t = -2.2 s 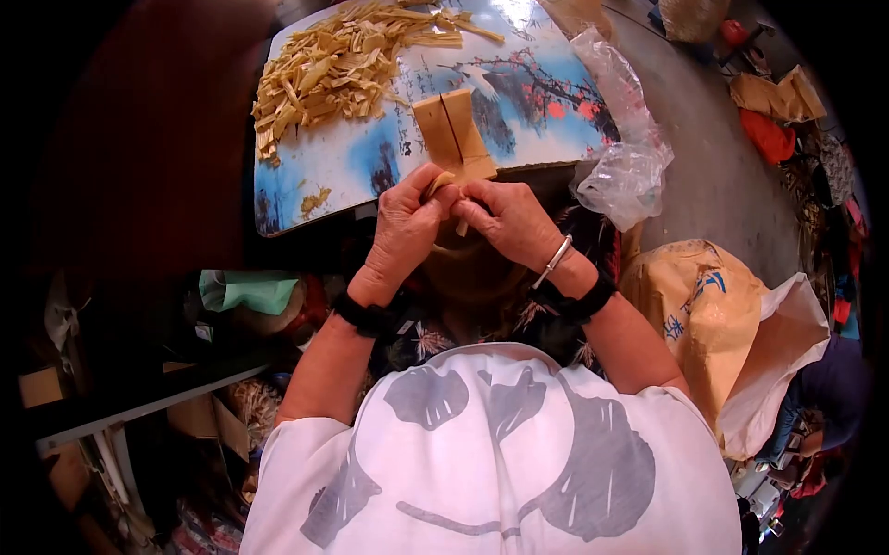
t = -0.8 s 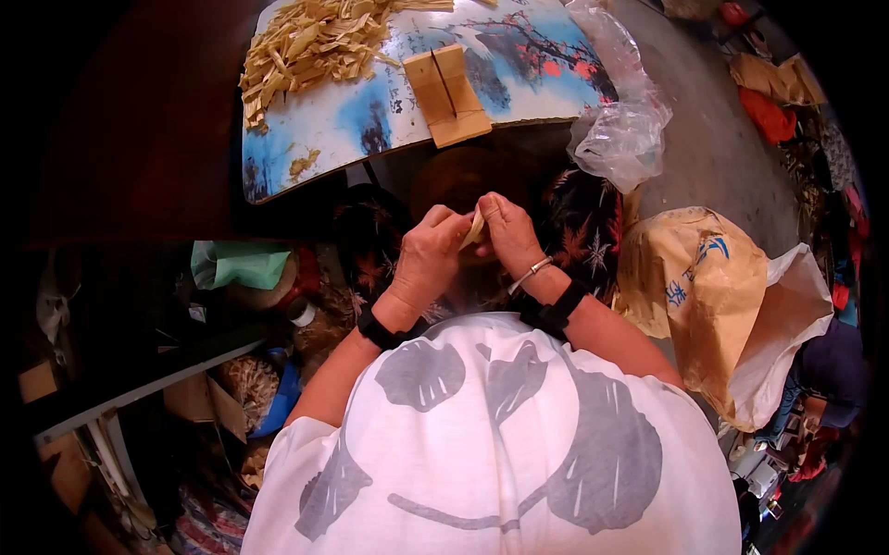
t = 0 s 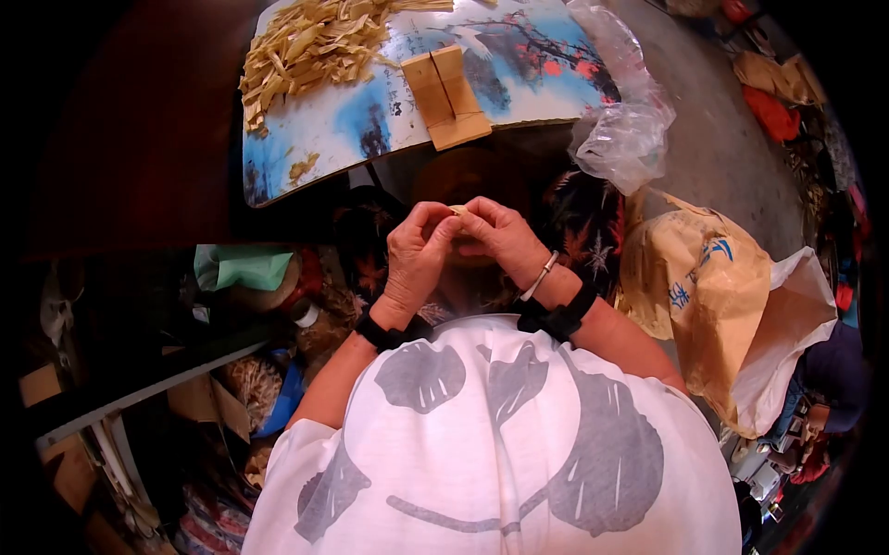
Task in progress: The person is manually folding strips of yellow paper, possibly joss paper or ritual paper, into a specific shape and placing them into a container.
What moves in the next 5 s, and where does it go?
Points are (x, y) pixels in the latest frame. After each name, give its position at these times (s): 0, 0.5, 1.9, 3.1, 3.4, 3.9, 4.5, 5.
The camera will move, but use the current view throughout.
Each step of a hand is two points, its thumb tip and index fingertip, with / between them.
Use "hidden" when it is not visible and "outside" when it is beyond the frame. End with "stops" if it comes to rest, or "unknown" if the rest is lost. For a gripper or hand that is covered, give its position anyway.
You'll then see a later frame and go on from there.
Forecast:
short yellow strip: (457, 211) (441, 218) (458, 144) (461, 187) (453, 222) (460, 229) (454, 220) (449, 213)
left hand: (447, 215)/(448, 213) (417, 200)/(419, 196) (436, 153)/(434, 149) (440, 200)/(446, 203) (455, 233)/(461, 232) (444, 226)/(457, 207) (442, 214)/(440, 209) (439, 213)/(437, 217)
right hand: (464, 210)/(452, 219) (460, 240)/(462, 241) (464, 119)/(469, 136) (454, 188)/(455, 181) (459, 247)/(460, 241) (459, 208)/(462, 215) (461, 220)/(458, 226) (456, 210)/(452, 212)

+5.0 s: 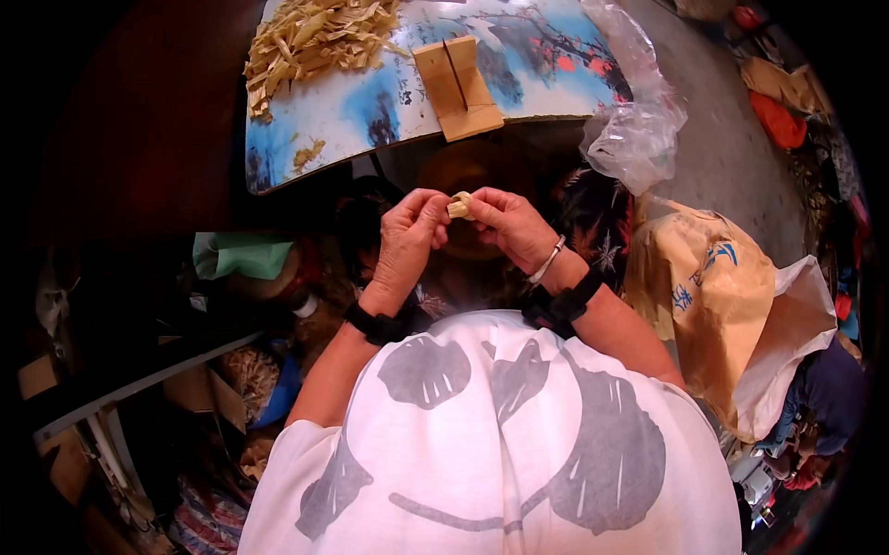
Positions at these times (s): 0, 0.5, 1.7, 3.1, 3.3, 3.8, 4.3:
short yellow strip: (458, 205) (440, 197) (458, 90) (467, 186) (463, 209) (473, 215) (490, 235)
left hand: (448, 205)/(446, 209) (435, 193)/(440, 186) (434, 105)/(433, 111) (458, 200)/(460, 200) (455, 215)/(457, 203) (442, 234)/(444, 232) (468, 233)/(488, 220)
right hand: (466, 202)/(461, 205) (462, 212)/(461, 209) (475, 75)/(471, 88) (463, 197)/(468, 194) (468, 204)/(471, 203) (472, 220)/(468, 218) (498, 208)/(491, 219)

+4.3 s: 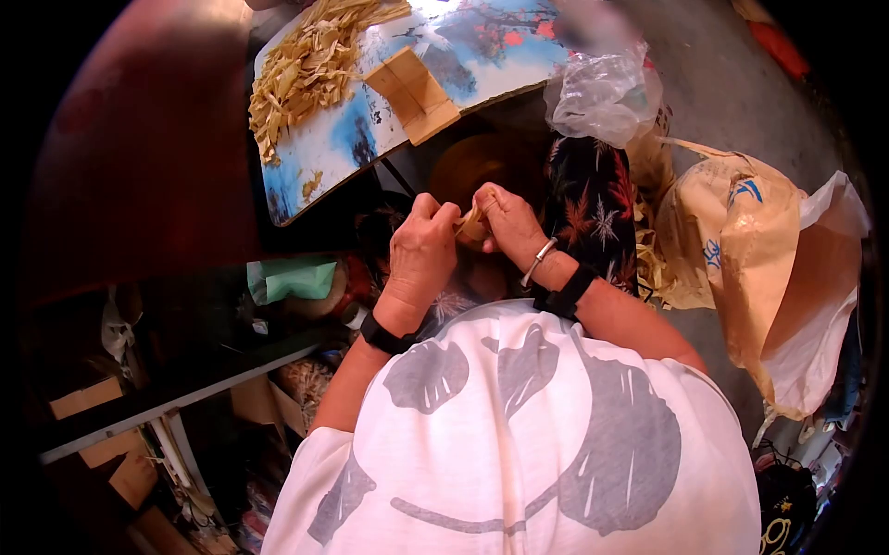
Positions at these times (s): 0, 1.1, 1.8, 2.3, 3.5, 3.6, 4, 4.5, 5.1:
short yellow strip: (469, 222) (462, 214) (446, 214) (441, 206) (446, 195) (447, 192) (419, 133) (399, 83) (390, 137)
left hand: (445, 224)/(461, 208) (447, 226)/(453, 219) (451, 225)/(447, 221) (416, 212)/(412, 213) (442, 221)/(445, 225) (439, 218)/(444, 225) (409, 154)/(415, 155) (375, 97)/(385, 105) (387, 152)/(402, 139)
right hand: (471, 195)/(471, 207) (464, 196)/(466, 182) (452, 207)/(454, 193) (478, 200)/(467, 194) (439, 209)/(445, 205) (443, 207)/(451, 204) (415, 133)/(422, 140) (414, 65)/(424, 61) (421, 139)/(436, 128)

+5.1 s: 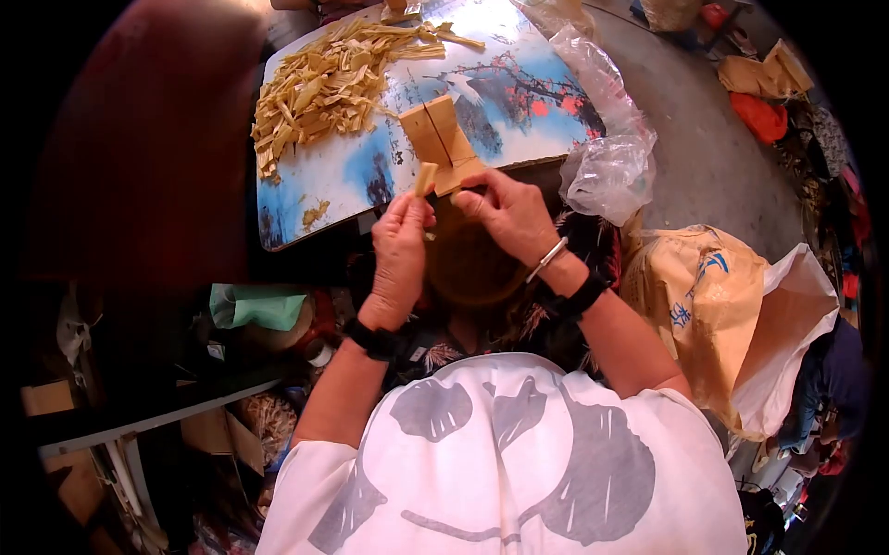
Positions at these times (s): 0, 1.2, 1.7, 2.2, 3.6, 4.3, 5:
short yellow strip: (424, 185) (464, 274) (460, 270) (453, 264) (462, 229) (412, 138) (458, 270)
left hand: (420, 199)/(434, 189) (447, 271)/(459, 252) (450, 265)/(453, 250) (428, 253)/(432, 255) (440, 247)/(442, 251) (400, 145)/(409, 152) (446, 260)/(458, 264)
right hand: (461, 195)/(470, 185) (464, 257)/(462, 264) (474, 260)/(459, 265) (474, 275)/(481, 273) (471, 212)/(465, 219) (461, 123)/(461, 128) (451, 273)/(454, 267)

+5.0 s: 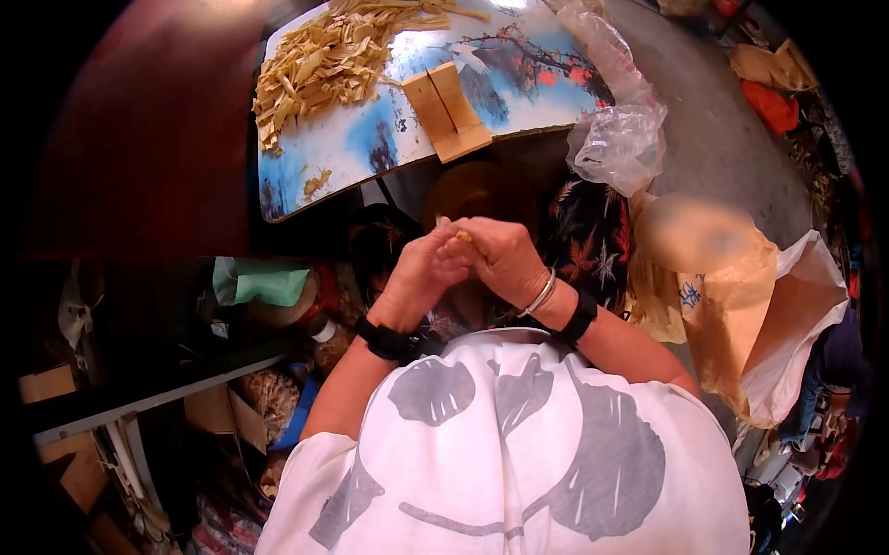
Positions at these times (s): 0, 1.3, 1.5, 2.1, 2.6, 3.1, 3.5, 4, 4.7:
short yellow strip: (463, 237) (464, 239) (465, 229) (458, 226) (468, 226) (475, 235) (459, 262) (456, 138) (471, 98)
left hand: (450, 227)/(462, 232) (455, 237)/(458, 221) (458, 231)/(463, 224) (437, 221)/(441, 223) (455, 216)/(457, 209) (462, 247)/(468, 259) (463, 223)/(462, 223) (433, 157)/(439, 154) (371, 82)/(378, 75)
right hand: (455, 239)/(458, 233) (467, 238)/(458, 240) (470, 238)/(472, 226) (484, 229)/(486, 232) (458, 238)/(469, 221) (474, 236)/(478, 232) (462, 245)/(466, 247) (453, 138)/(458, 147) (470, 106)/(479, 100)

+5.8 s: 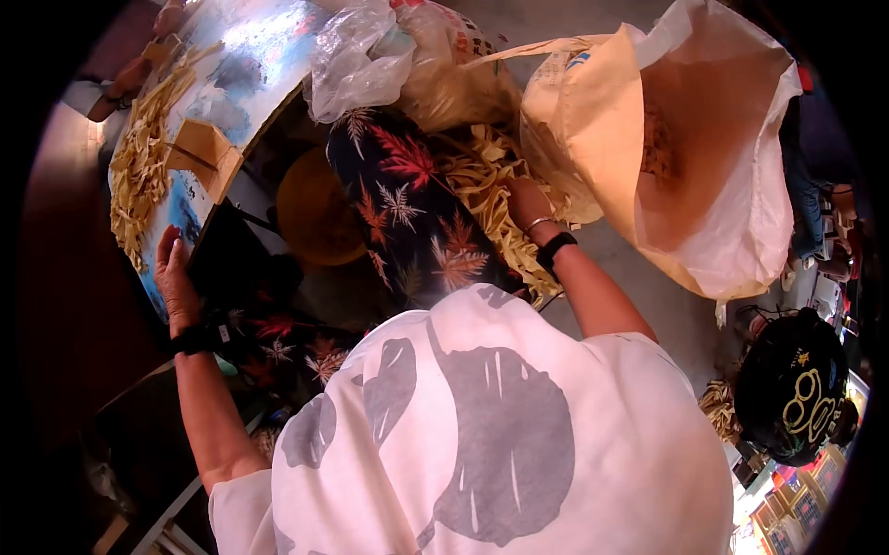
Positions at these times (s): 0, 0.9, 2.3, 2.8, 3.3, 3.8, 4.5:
long yellow strip: hidden (287, 283) (231, 341) (126, 323) (185, 275) hidden hidden
left hand: (175, 240)/(172, 225) (349, 267)/(343, 231) (73, 395)/(66, 327) (71, 389)/(63, 364) (130, 319)/(133, 304) (224, 275)/(225, 261) (281, 379)/(283, 374)
right hand: (509, 195)/(500, 183) (257, 331)/(260, 300) (383, 86)/(357, 76) (263, 216)/(249, 204) (382, 172)/(383, 160) (323, 242)/(305, 229) (321, 265)/(319, 261)

